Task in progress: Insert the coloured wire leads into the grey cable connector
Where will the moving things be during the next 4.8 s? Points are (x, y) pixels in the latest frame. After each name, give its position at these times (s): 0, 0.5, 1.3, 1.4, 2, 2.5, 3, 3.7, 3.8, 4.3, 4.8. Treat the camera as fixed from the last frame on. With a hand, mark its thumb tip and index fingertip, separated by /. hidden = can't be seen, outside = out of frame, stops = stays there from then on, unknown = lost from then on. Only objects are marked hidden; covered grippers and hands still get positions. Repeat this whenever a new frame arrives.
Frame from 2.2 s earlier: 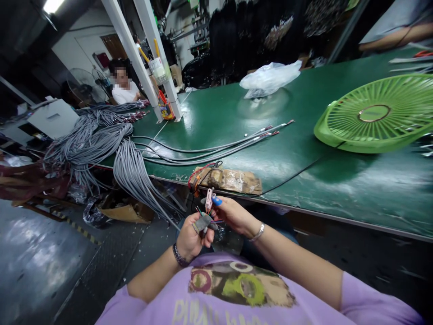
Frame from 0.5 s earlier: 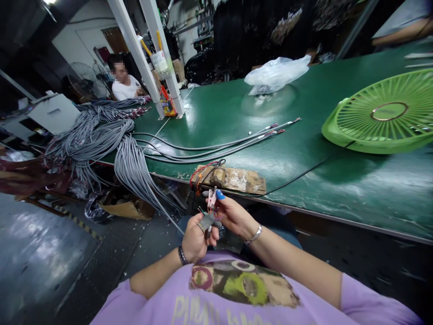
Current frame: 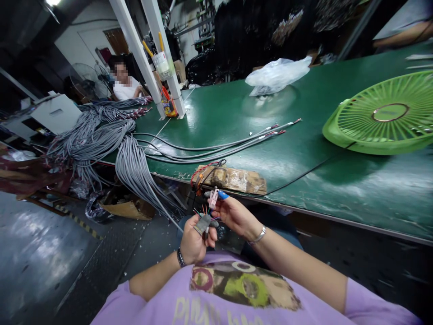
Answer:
grey cable with coloured leads: (204, 220) (206, 219) (203, 218) (204, 218) (206, 225) (211, 229) (211, 233) (204, 226) (205, 227) (206, 228) (198, 219)
left hand: (207, 215)/(211, 223) (211, 212)/(214, 221) (207, 212)/(210, 220) (207, 212)/(211, 220) (210, 219)/(212, 229) (221, 227)/(219, 237) (224, 236)/(222, 246) (211, 225)/(212, 234) (214, 226)/(214, 237) (214, 227)/(212, 238) (204, 217)/(207, 226)
right hand: (217, 192)/(211, 196) (216, 192)/(211, 196) (217, 191)/(210, 196) (217, 191)/(211, 196) (215, 207)/(214, 213) (217, 217)/(217, 222) (212, 223)/(216, 226) (211, 216)/(212, 221) (209, 219)/(210, 223) (208, 220)/(211, 224) (220, 194)/(213, 203)

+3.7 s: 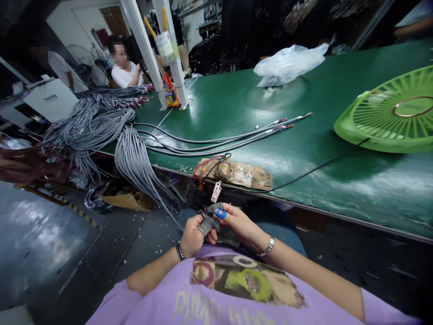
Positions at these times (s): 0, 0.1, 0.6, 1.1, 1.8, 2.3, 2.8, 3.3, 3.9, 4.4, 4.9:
grey cable with coloured leads: (206, 220) (207, 221) (209, 222) (200, 213) (208, 211) (207, 217) (209, 213) (206, 217) (206, 212) (205, 216) (210, 219)
left hand: (214, 219)/(214, 228) (217, 220)/(216, 231) (217, 221)/(214, 232) (207, 211)/(210, 221) (215, 209)/(216, 218) (214, 213)/(216, 221) (216, 210)/(218, 217) (212, 213)/(215, 220) (212, 208)/(215, 214) (209, 213)/(213, 219) (218, 219)/(219, 229)
right hand: (214, 211)/(215, 216) (212, 214)/(213, 217) (211, 215)/(213, 218) (224, 189)/(216, 198) (221, 184)/(212, 189) (222, 187)/(216, 193) (221, 184)/(212, 189) (223, 183)/(213, 190) (222, 184)/(214, 189) (225, 193)/(217, 202) (214, 210)/(216, 214)

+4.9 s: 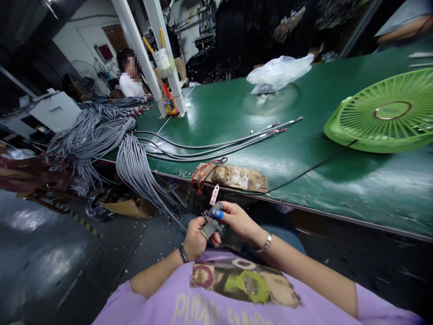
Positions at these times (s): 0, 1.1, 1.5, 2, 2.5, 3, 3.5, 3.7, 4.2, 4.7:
grey cable with coloured leads: (209, 222) (210, 217) (206, 220) (189, 228) (198, 233) stops
bunch of grey cables: (214, 150) (214, 150) (214, 150) (214, 150) (214, 150) (209, 155) (179, 178) (178, 182) (167, 214) (83, 205)
left hand: (216, 221)/(218, 232) (217, 213)/(219, 223) (213, 219)/(216, 225) (221, 225)/(219, 213) (203, 179)/(203, 172) (211, 153)/(207, 148) (184, 185)/(182, 170) (176, 183)/(179, 172) (172, 208)/(174, 202) (113, 171)/(116, 178)
right hand: (212, 213)/(214, 217) (220, 187)/(211, 196) (224, 189)/(217, 199) (230, 205)/(226, 205) (284, 191)/(273, 190) (298, 183)/(290, 179) (295, 187)/(289, 181) (293, 186)/(289, 179) (291, 184)/(287, 177) (288, 186)/(284, 181)

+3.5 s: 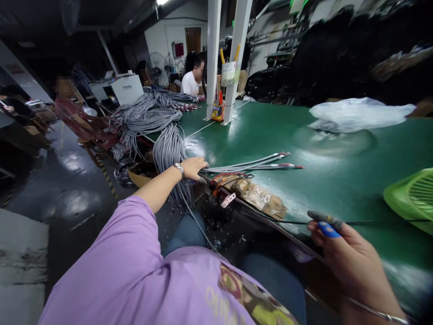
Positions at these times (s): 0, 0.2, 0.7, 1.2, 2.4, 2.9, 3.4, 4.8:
bunch of grey cables: (206, 171) (203, 174) (186, 192) (144, 155) (202, 221) (207, 222) (201, 223) (196, 229)
left hand: (204, 181)/(208, 168) (198, 177)/(204, 169) (187, 194)/(190, 190) (162, 143)/(160, 150) (218, 228)/(216, 230) (220, 243)/(227, 232) (211, 232)/(216, 237) (210, 213)/(224, 196)
right hand: (316, 225)/(312, 219) (314, 223)/(313, 217) (313, 221)/(312, 214) (308, 221)/(306, 217) (225, 231)/(222, 221) (217, 220)/(211, 216) (224, 224)/(215, 219) (208, 227)/(205, 219)

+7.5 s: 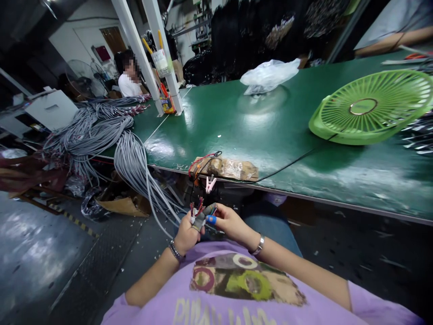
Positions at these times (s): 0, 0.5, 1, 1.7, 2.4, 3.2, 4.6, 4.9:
bunch of grey cables: (197, 218) (199, 219) (194, 217) (189, 213) (193, 216) (189, 215) (193, 199) (194, 199)
left hand: (204, 215)/(203, 222) (216, 226)/(210, 232) (209, 217)/(204, 218) (200, 207)/(201, 215) (205, 212)/(206, 223) (201, 211)/(201, 219) (203, 200)/(204, 205) (204, 199)/(204, 205)
right hand: (206, 217)/(208, 216) (202, 215)/(210, 218) (202, 212)/(209, 214) (206, 207)/(210, 212) (205, 205)/(208, 211) (201, 205)/(206, 210) (213, 177)/(205, 184) (213, 174)/(208, 182)

